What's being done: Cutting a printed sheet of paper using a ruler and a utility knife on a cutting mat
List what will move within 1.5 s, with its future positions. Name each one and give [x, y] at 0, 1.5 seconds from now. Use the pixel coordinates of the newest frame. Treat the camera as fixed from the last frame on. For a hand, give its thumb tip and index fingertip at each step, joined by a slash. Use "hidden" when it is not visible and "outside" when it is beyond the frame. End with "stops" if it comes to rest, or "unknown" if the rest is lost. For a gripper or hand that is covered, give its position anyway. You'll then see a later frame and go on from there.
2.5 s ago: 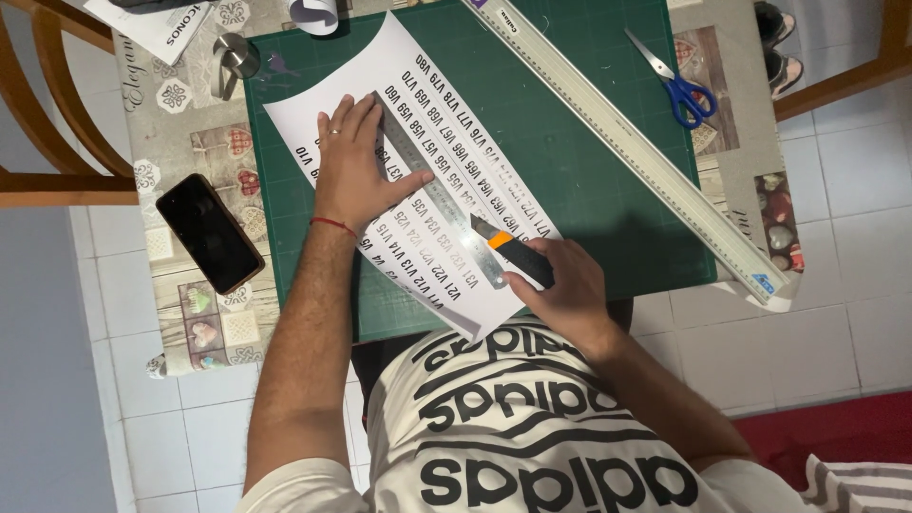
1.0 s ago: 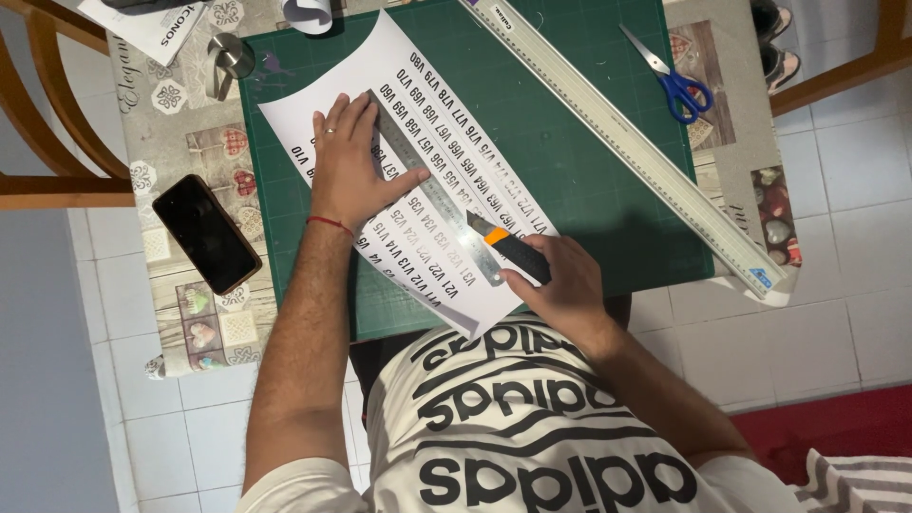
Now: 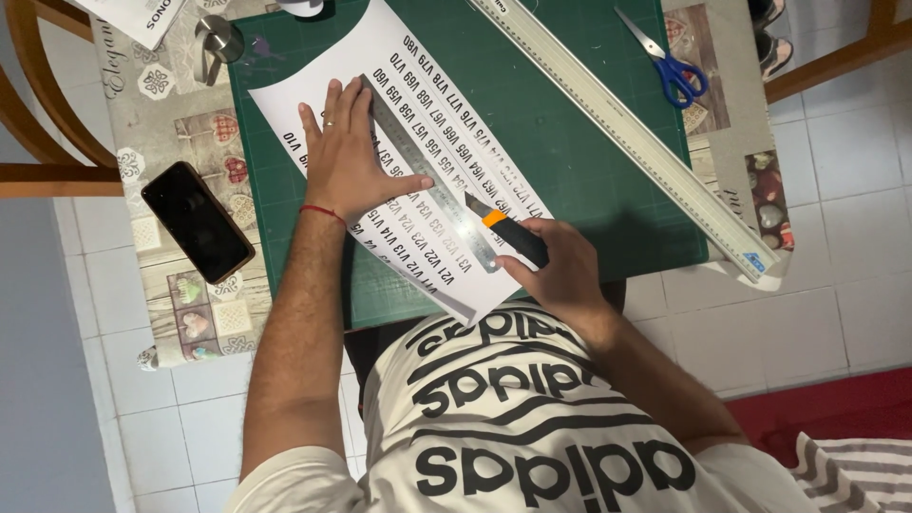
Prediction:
left hand: [434, 184]/[363, 85] [447, 208]/[374, 108]

